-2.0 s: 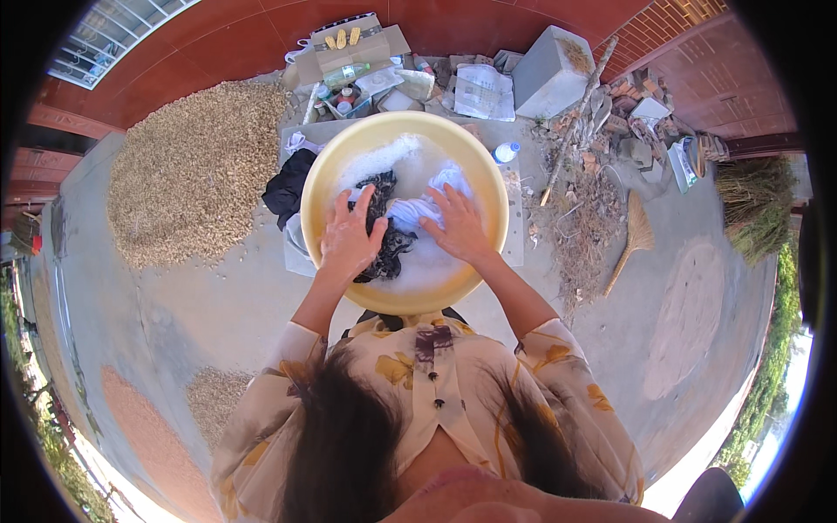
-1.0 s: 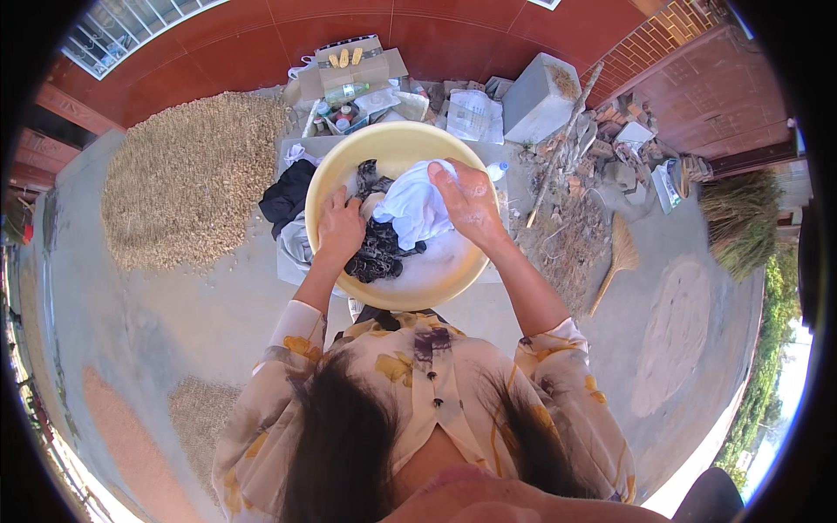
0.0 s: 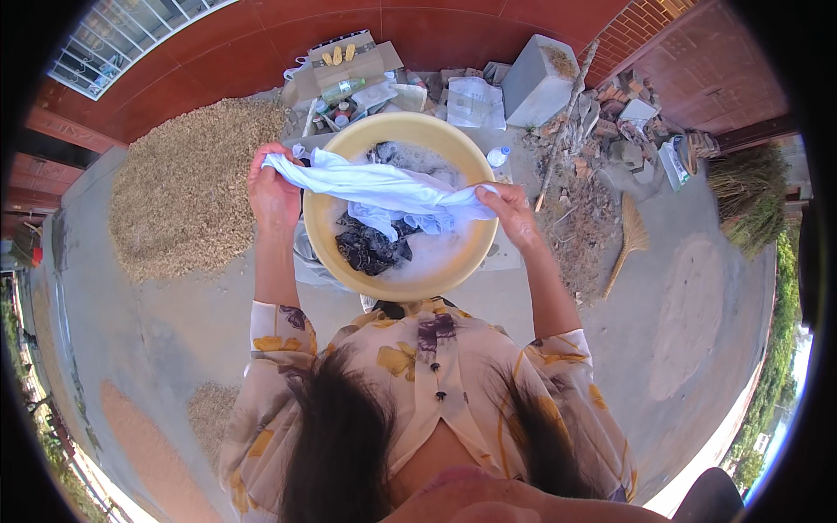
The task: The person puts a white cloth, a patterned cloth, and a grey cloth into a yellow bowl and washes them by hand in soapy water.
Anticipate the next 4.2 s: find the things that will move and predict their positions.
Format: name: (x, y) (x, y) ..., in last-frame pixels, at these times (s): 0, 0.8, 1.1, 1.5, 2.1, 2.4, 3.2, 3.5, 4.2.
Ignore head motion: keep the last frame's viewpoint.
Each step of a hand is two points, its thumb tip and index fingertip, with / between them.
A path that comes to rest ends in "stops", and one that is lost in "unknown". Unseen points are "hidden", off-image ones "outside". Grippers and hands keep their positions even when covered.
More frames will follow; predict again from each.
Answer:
white cloth: (386, 191) (407, 187) (393, 173) (388, 194) (397, 197) (383, 194) (391, 207) (385, 214) (385, 214)
black patterned cloth: (371, 245) (371, 245) (371, 245) (380, 256) (376, 247) (376, 247) (376, 247) (391, 187) (396, 217)
greyish-beige cloth: (368, 198) (368, 198) (368, 198) (368, 198) (368, 198) (368, 198) (388, 181) (398, 174) hidden
left hand: (279, 159)/(283, 148) (391, 189)/(387, 183) (374, 146)/(377, 161) (392, 208)/(375, 178) (388, 193)/(385, 179) (370, 173)/(370, 182) (383, 194)/(380, 185) (387, 182)/(385, 162) (385, 210)/(381, 208)
right hand: (479, 190)/(467, 191) (410, 207)/(415, 197) (410, 167)/(414, 167) (405, 204)/(409, 177) (406, 181)/(412, 183) (418, 180)/(423, 181) (398, 182)/(404, 188) (421, 183)/(424, 187) (410, 202)/(413, 197)

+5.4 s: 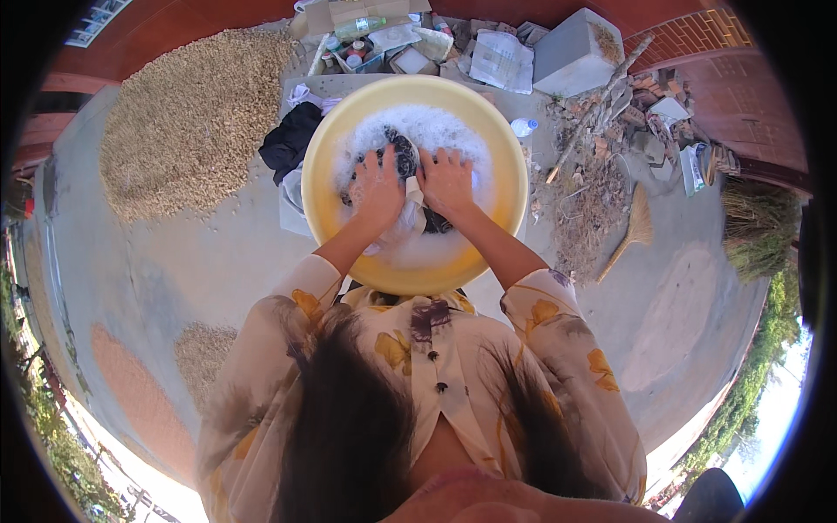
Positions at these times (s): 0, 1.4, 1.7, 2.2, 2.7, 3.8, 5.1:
white cloth: (399, 234) (370, 205) stops
black patterned cloth: (402, 177) (417, 157) stops
greyish-beige cloth: (415, 196) (428, 171) stops
left hand: (398, 185)/(387, 151) (366, 172)/(371, 164) (368, 173)/(371, 165) (371, 171)/(371, 163) (361, 170)/(361, 163) (350, 169)/(351, 165) (349, 171)/(347, 168)
right hand: (417, 174)/(422, 155) (403, 222)/(395, 207) (395, 220)/(391, 212) (414, 216)/(414, 211) (660, 211)/(660, 200) (643, 306)/(659, 296) (645, 264)/(651, 225)

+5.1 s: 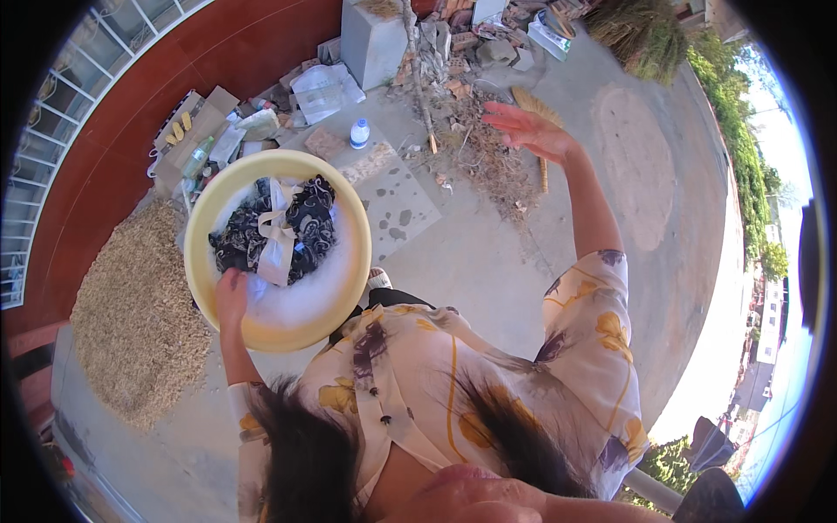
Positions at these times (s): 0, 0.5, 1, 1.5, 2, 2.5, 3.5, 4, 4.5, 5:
left hand: (242, 275)/(241, 274) (245, 273)/(244, 272) (244, 276)/(242, 275) (242, 278)/(238, 277) (244, 278)/(241, 273) (260, 224)/(252, 214) (484, 158)/(479, 157) (468, 126)/(491, 101) (509, 117)/(494, 95) (446, 71)/(478, 114)
right hand: (504, 142)/(488, 108) (498, 144)/(493, 156) (457, 131)/(411, 171) (519, 135)/(494, 151) (490, 148)/(483, 140) (541, 158)/(492, 156) (536, 189)/(498, 187) (563, 279)/(554, 271) (556, 276)/(546, 269) (528, 227)/(514, 221)

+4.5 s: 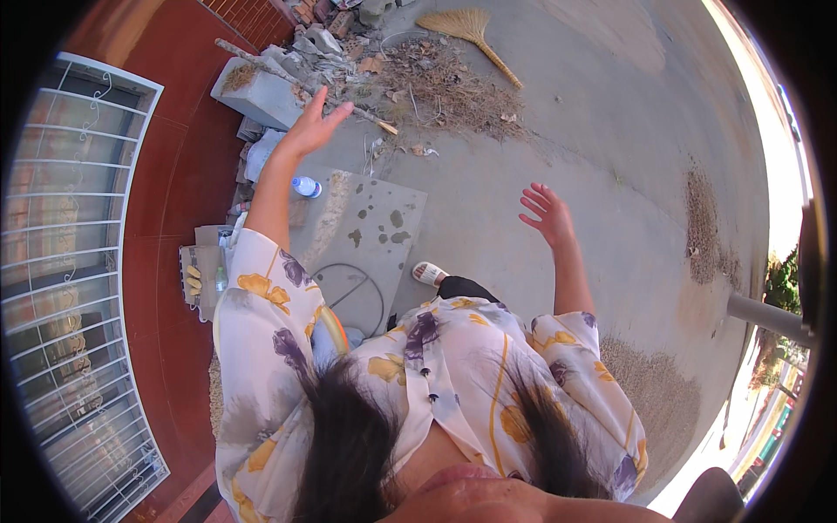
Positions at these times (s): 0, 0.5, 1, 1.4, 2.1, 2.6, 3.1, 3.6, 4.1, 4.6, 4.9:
black patterned cloth: (311, 340) (311, 340) (311, 340) (311, 340) (311, 340) (311, 340) (311, 340) (275, 332) (297, 313) (277, 348) (283, 351)
greyish-beige cloth: (263, 335) (263, 335) (263, 335) (263, 335) (263, 335) (263, 335) (263, 335) (278, 329) (293, 313) (286, 345) (304, 338)
left hand: (344, 104)/(329, 92) (233, 162)/(298, 148) (283, 161)/(335, 164) (296, 172)/(337, 174) (273, 218)/(313, 210) (261, 261)/(296, 245) (245, 320)/(270, 292) (286, 330)/(261, 339) (294, 315)/(296, 323) (254, 356)/(262, 345) (297, 351)/(267, 356)
right hand: (544, 188)/(532, 186) (471, 167)/(459, 169) (327, 181)/(324, 160) (314, 188)/(312, 180) (392, 141)/(392, 139) (363, 116)/(350, 145) (340, 184)/(337, 186) (275, 323)/(252, 307) (286, 307)/(290, 295) (281, 331)/(280, 322) (284, 324)/(270, 312)

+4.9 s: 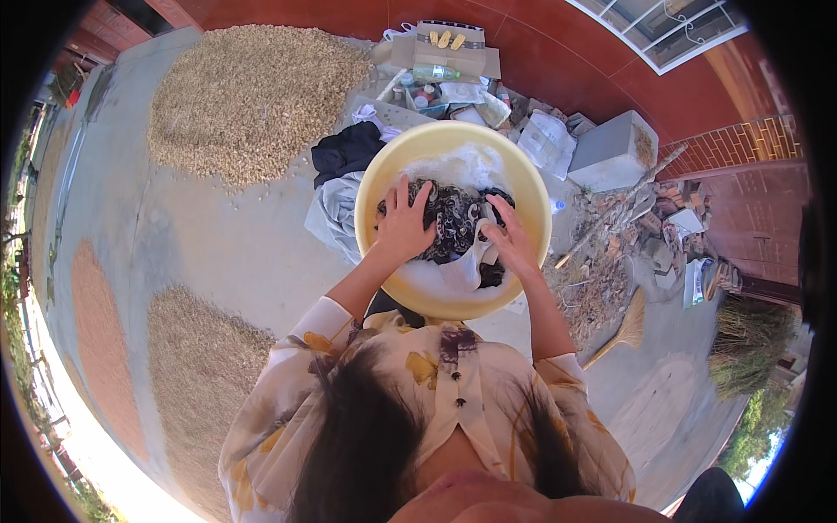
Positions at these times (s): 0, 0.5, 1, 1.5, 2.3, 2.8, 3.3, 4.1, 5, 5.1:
white cloth: hidden hidden hidden hidden hidden (515, 255) (471, 186) (561, 258) hidden hidden
black patterned cloth: (446, 222) (447, 227) (448, 210) (444, 238) (442, 222) (421, 253) (426, 255) (435, 244) (424, 255) (424, 254)
greyish-beige cloth: (468, 260) (459, 233) (465, 229) (470, 267) (472, 255) (478, 231) (454, 236) (493, 232) hidden hidden
left hand: (431, 226)/(425, 182) (435, 208)/(434, 200) (438, 169)/(445, 162) (452, 214)/(439, 180) (443, 167)/(438, 170) (408, 214)/(407, 186) (440, 219)/(432, 195) (432, 176)/(425, 182) (443, 192)/(438, 184) (443, 192)/(437, 185)
right hand: (480, 231)/(486, 206) (458, 205)/(464, 203) (476, 188)/(475, 190) (470, 221)/(481, 196) (470, 182)/(472, 187) (516, 222)/(515, 216) (451, 207)/(461, 193) (522, 204)/(525, 194) (442, 224)/(450, 209) (441, 218)/(452, 204)

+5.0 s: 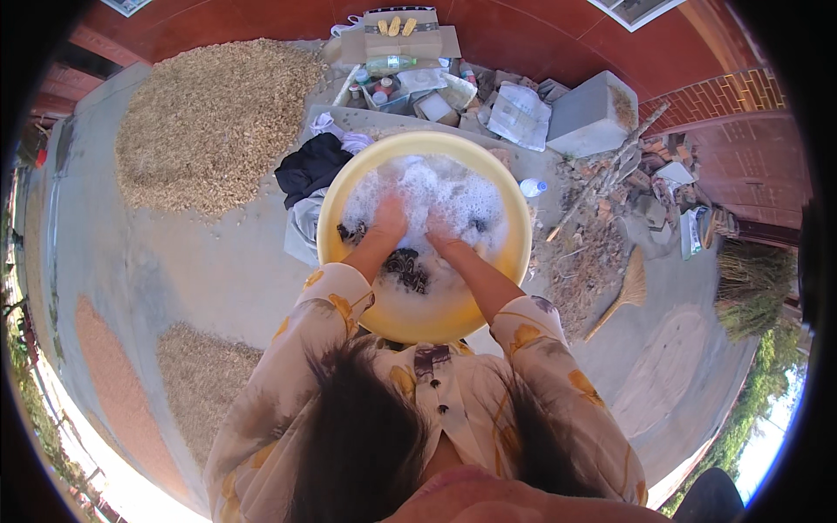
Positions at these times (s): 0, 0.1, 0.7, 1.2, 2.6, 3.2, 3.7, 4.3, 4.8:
white cloth: hidden hidden (424, 483) (434, 283) (425, 308) (455, 303) stops
black patterned cloth: (404, 267) (404, 264) (464, 229) (415, 199) (394, 205) (414, 208) (422, 246) (420, 249) (418, 241)
greyish-beige cloth: hidden hidden (460, 283) hidden (478, 245) hidden hidden hidden hidden
left hand: (411, 200)/(405, 191) (411, 199)/(405, 191) (385, 189)/(379, 186) (410, 225)/(398, 195) (410, 236)/(401, 223) (406, 173)/(396, 165) (377, 238)/(366, 213) (414, 207)/(404, 196) (380, 177)/(384, 195)
right hand: (417, 230)/(423, 211) (416, 224)/(425, 206) (451, 259)/(461, 245) (430, 227)/(435, 208) (423, 235)/(427, 206) (438, 192)/(440, 197) (460, 254)/(473, 233) (425, 216)/(427, 210) (459, 201)/(455, 212)

